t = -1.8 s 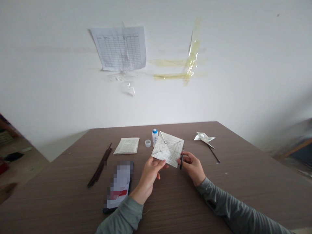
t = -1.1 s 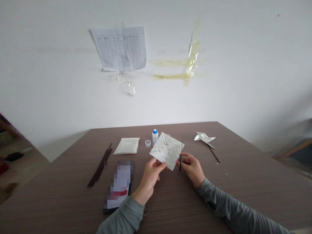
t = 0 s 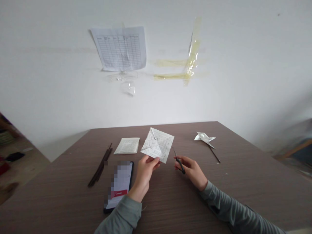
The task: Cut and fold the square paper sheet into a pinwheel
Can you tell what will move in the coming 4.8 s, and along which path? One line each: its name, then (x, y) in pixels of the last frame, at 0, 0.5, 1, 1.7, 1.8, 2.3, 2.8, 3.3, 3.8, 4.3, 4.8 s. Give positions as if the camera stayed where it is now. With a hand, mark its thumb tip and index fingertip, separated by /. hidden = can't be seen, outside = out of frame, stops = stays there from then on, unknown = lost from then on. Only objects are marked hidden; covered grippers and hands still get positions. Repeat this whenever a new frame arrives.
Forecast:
square printed paper sheet with diagonal cuts: (157, 144) (154, 142) stops
black-handled scissors: (179, 162) (173, 172) (171, 175) stops
left hand: (163, 157)/(157, 157) (160, 154)/(154, 155) stops
right hand: (171, 162)/(173, 159) (165, 177)/(169, 176) (164, 182)/(168, 180) stops

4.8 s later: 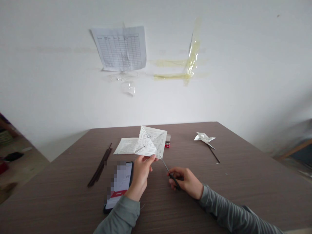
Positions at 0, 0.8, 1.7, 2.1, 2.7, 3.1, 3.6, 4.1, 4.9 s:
square printed paper sheet with diagonal cuts: (152, 142) (153, 142) (154, 143) (154, 143) (155, 144) stops
left hand: (158, 154)/(153, 155) (160, 154)/(155, 157) (160, 155)/(155, 157) (159, 155)/(156, 158) (161, 157)/(157, 159) stops

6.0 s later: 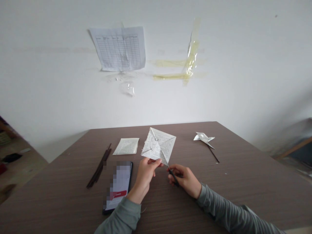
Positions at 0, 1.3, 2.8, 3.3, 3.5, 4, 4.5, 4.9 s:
square printed paper sheet with diagonal cuts: (159, 146) (159, 146) (160, 151) (166, 161) (165, 162) stops
black-handled scissors: (170, 170) (170, 170) (173, 172) (177, 168) (180, 167) (176, 159) (165, 161) (167, 161)
left hand: (163, 159)/(159, 162) (166, 159)/(159, 162) (163, 161)/(157, 159) (161, 167)/(156, 167) (155, 167)/(157, 167) (157, 172)/(161, 168) stops
right hand: (161, 178)/(167, 175) (161, 176)/(167, 174) (167, 178)/(169, 174) (170, 172)/(172, 169) (173, 167)/(174, 163) (175, 163)/(172, 159) (167, 161)/(166, 164) (178, 164)/(171, 164)

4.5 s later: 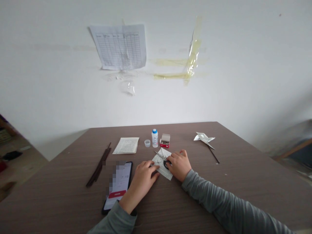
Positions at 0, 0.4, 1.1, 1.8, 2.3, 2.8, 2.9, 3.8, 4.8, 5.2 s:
black-handled scissors: (165, 161) (167, 162) (162, 163) (151, 166) (145, 154) (145, 152) (141, 153) stops
left hand: (155, 172)/(160, 168) (156, 172)/(161, 169) (156, 172)/(160, 171) (140, 173)/(147, 176) (136, 160)/(140, 164) (138, 158)/(142, 159) (144, 160)/(148, 159) (158, 175)/(161, 165) (149, 173)/(154, 164) (148, 173)/(154, 164)
right hand: (167, 162)/(166, 164) (178, 165)/(171, 165) (168, 168)/(164, 169) (172, 170)/(167, 166) (172, 170)/(168, 166) (171, 171)/(167, 166) (171, 171)/(166, 166) (170, 167)/(166, 166) (161, 145)/(149, 141) (163, 143)/(152, 138)

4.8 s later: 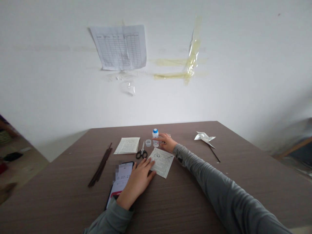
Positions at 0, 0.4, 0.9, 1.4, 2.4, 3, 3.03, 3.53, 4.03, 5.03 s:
square printed paper sheet with diagonal cuts: (161, 162) (161, 162) (164, 164) (168, 166) stops
glue bottle with blue top: (156, 137) (158, 136) (175, 145) (180, 145) (174, 152) (172, 154) (172, 154) (172, 153) (171, 153) (179, 147)
left hand: (151, 171)/(156, 163) (151, 171)/(156, 163) (154, 171)/(159, 165) (157, 172)/(162, 167) stops
right hand: (162, 145)/(151, 140) (165, 142)/(153, 137) (172, 149)/(170, 141) (172, 150)/(172, 143) (168, 156)/(171, 158) (167, 160)/(171, 160) (167, 160)/(171, 160) (166, 160)/(171, 160) (166, 160)/(171, 161) (171, 151)/(171, 143)

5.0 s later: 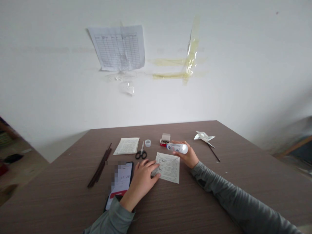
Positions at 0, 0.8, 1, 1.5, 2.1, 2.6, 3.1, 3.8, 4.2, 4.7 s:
square printed paper sheet with diagonal cuts: (167, 167) (167, 167) (167, 167) (167, 167) (164, 167) (160, 167) (160, 167) (164, 167) stops
glue bottle with blue top: (177, 148) (177, 144) (179, 143) (178, 144) (171, 143) (156, 138) (155, 138) stops
left hand: (156, 174)/(161, 165) (155, 174)/(160, 166) (155, 174)/(159, 165) (154, 174)/(160, 166) (150, 172)/(155, 165) (145, 171)/(152, 165) (145, 171)/(151, 164) (151, 174)/(156, 165) (154, 173)/(160, 167) (159, 175)/(163, 168)
right hand: (170, 151)/(170, 144) (176, 145)/(174, 143) (178, 145)/(180, 147) (177, 147)/(181, 142) (169, 147)/(170, 142) (155, 142)/(156, 139) unknown

